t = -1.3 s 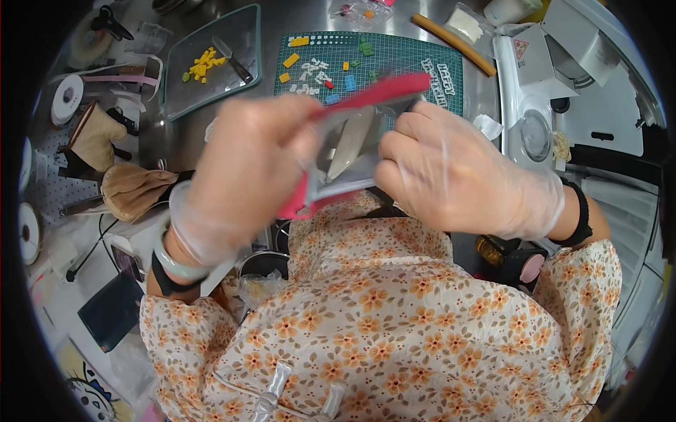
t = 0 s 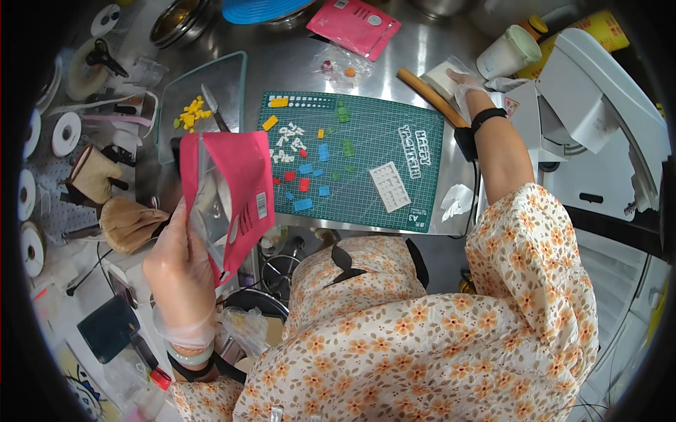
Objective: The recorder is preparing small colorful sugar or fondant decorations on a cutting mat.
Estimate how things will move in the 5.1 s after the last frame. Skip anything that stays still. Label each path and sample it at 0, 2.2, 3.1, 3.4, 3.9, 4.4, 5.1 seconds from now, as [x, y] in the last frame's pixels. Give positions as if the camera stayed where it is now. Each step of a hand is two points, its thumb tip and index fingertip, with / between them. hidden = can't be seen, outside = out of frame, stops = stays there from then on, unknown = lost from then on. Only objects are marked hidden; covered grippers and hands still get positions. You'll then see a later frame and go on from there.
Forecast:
pink resealable pouch: [230, 200] [282, 307] [301, 298] [306, 308] [301, 311] [273, 332] [196, 253]
white fondant in clear wrap: [444, 77] [266, 282] [269, 279] [296, 277] [267, 304] [232, 286] [188, 259]
left hand: [188, 225]/[185, 199] [243, 266]/[257, 254] [248, 259]/[267, 241] [258, 255]/[283, 251] [256, 254]/[278, 256] [240, 317]/[254, 297] [175, 258]/[175, 224]
right hand: [443, 67]/[451, 76] [279, 293]/[280, 285] [264, 297]/[263, 290] [281, 298]/[274, 285] [275, 321]/[276, 313] [288, 337]/[292, 318] [381, 82]/[394, 82]

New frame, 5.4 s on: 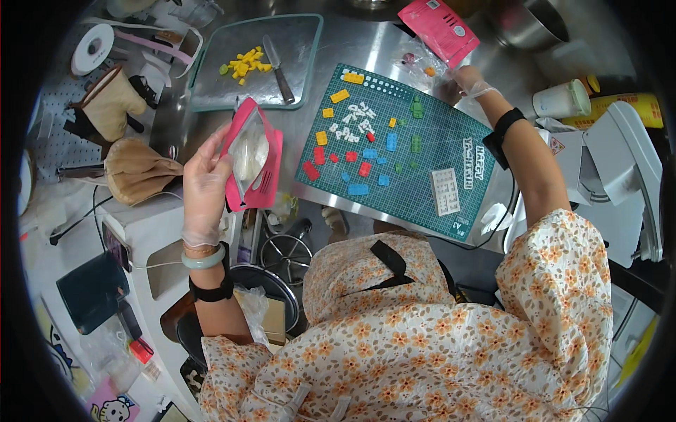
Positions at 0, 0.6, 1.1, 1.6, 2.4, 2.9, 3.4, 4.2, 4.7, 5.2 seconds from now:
pink resealable pouch: [251, 156] [274, 150] [259, 214] stops
white fondant in clear wrap: [249, 154] [266, 146] [292, 134] [292, 134] hidden hidden hidden hidden hidden hidden
clear zip bag with orange and red fondant bits: [420, 63] [454, 62] [436, 237] [412, 228] [399, 228] [455, 274] [375, 309] [385, 259] [385, 249] [386, 201]
left hand: [230, 158]/[229, 127] [251, 156]/[242, 127] [424, 215]/[424, 207] [394, 224]/[393, 221] [380, 223]/[379, 223] [399, 282]/[395, 274] [354, 295]/[357, 272] [321, 288]/[332, 262] [347, 238]/[352, 208] [372, 222]/[362, 213]
right hand: [442, 70]/[453, 78] [465, 55]/[466, 55] [481, 230]/[482, 196] [449, 227]/[452, 218] [463, 262]/[444, 238] [519, 328]/[531, 323] [425, 377]/[429, 377] [435, 276]/[435, 238] [447, 256]/[447, 237] [461, 197]/[461, 187]

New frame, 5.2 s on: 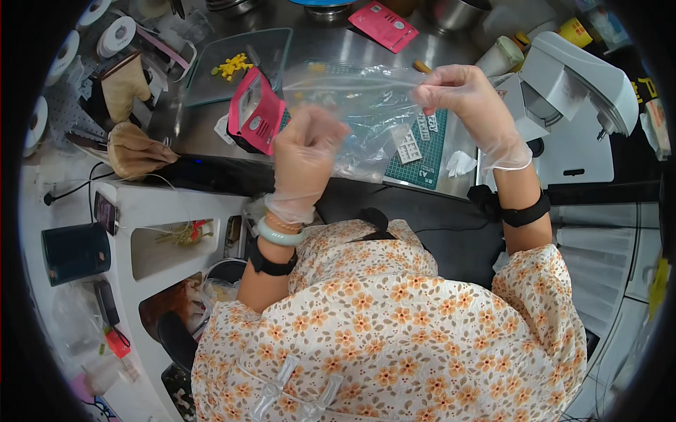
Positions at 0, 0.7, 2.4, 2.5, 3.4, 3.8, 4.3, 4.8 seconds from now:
clear zip bag with orange and red fondant bits: [359, 121] [383, 152] [344, 170] [344, 168] [345, 149] [354, 144] [360, 161] [358, 156]
left hand: [346, 123]/[337, 119] [384, 145]/[376, 133] [355, 153]/[351, 156] [358, 150]/[352, 154] [351, 126]/[350, 133] [337, 120]/[335, 116] [360, 156]/[339, 149] [332, 162]/[330, 156]
right hand: [419, 95]/[420, 97] [396, 134]/[401, 129] [359, 146]/[362, 136] [360, 143]/[362, 133] [361, 130]/[358, 125] [358, 132]/[358, 126] [359, 159]/[362, 148] [389, 151]/[381, 144]

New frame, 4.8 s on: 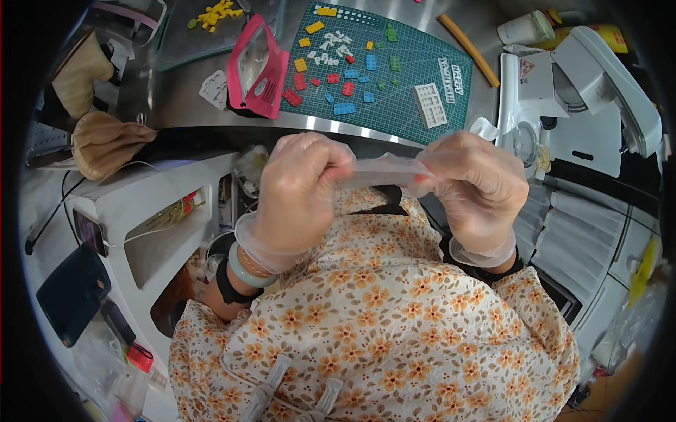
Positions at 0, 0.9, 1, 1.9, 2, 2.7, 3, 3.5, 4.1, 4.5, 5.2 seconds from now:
pink resealable pouch: [257, 69] [257, 69] [257, 69] [257, 69] [257, 69] [257, 69] [257, 69] [262, 64] [255, 64] [248, 70] [254, 86]
clear zip bag with orange and red fondant bits: [382, 175] [361, 144] [365, 135] [297, 151] [293, 147] [289, 97] [313, 136] [285, 47] [275, 74] [268, 80] [258, 90]
left hand: [344, 170]/[342, 166] [308, 157]/[298, 154] [308, 157]/[294, 156] [283, 205]/[269, 201] [282, 203]/[268, 199] [292, 128]/[301, 130] [320, 129]/[314, 122] [254, 79]/[248, 79] [249, 85]/[249, 81] [247, 93]/[245, 87] [234, 100]/[234, 97]
right hand: [426, 175]/[421, 177] [417, 136]/[426, 129] [425, 119]/[427, 117] [362, 70]/[365, 72] [365, 64]/[368, 65] [317, 84]/[312, 23] [319, 154]/[288, 113] [282, 65]/[291, 62] [281, 86]/[283, 89] [250, 83]/[261, 83] [280, 105]/[273, 99]

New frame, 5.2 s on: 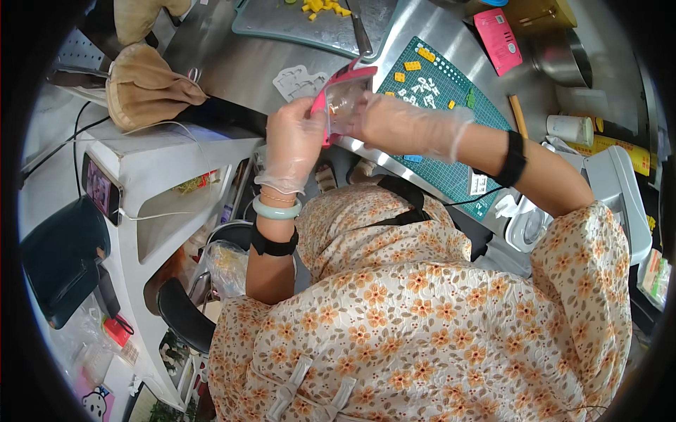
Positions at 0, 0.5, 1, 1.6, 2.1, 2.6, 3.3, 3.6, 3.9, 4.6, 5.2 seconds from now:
pink resealable pouch: [343, 102] [336, 113] [346, 153] [381, 183] [388, 212] [436, 231] [549, 220] [575, 215] [581, 182] hidden hidden
left hand: [320, 109]/[318, 104] [316, 120]/[309, 108] [328, 153]/[308, 142] [362, 181]/[359, 158] [372, 233]/[385, 226] [381, 218]/[397, 216] [532, 199]/[542, 184] [565, 171]/[579, 171] [601, 156]/[613, 159] [602, 65]/[603, 44] [454, 80]/[445, 68]
right hand: [359, 132]/[353, 122] [362, 105]/[358, 105] [361, 152]/[363, 136] [389, 172]/[394, 160] [395, 241]/[401, 225] [467, 246]/[479, 240] [573, 228]/[582, 227] [597, 223]/[603, 219] [567, 209]/[576, 172] unknown

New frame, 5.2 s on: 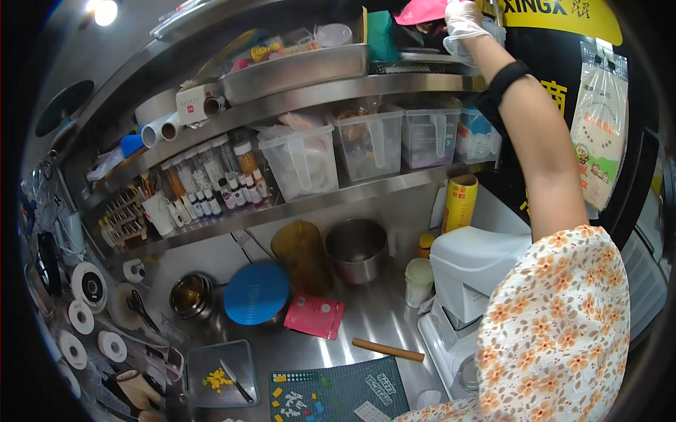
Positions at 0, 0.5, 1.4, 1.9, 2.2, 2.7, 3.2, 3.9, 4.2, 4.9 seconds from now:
pink resealable pouch: [425, 12] [416, 19] [408, 39] hidden hidden hidden hidden hidden hidden hidden
white Happy Birthday lettering cutter: [381, 388] [381, 388] [381, 388] [381, 388] [381, 388] [381, 388] [376, 386] [363, 413] [365, 413] outside
white rectangular silicone brick mold: [370, 414] [370, 414] [370, 414] [370, 414] [370, 414] [370, 414] [370, 414] [368, 415] [371, 413] outside
left hand: outside outside outside outside outside outside outside [371, 419]/[369, 418] [363, 417]/[365, 416] outside
right hand: [452, 11]/[455, 10] [427, 20]/[429, 20] [415, 17]/[427, 8] [405, 33]/[407, 37] unknown

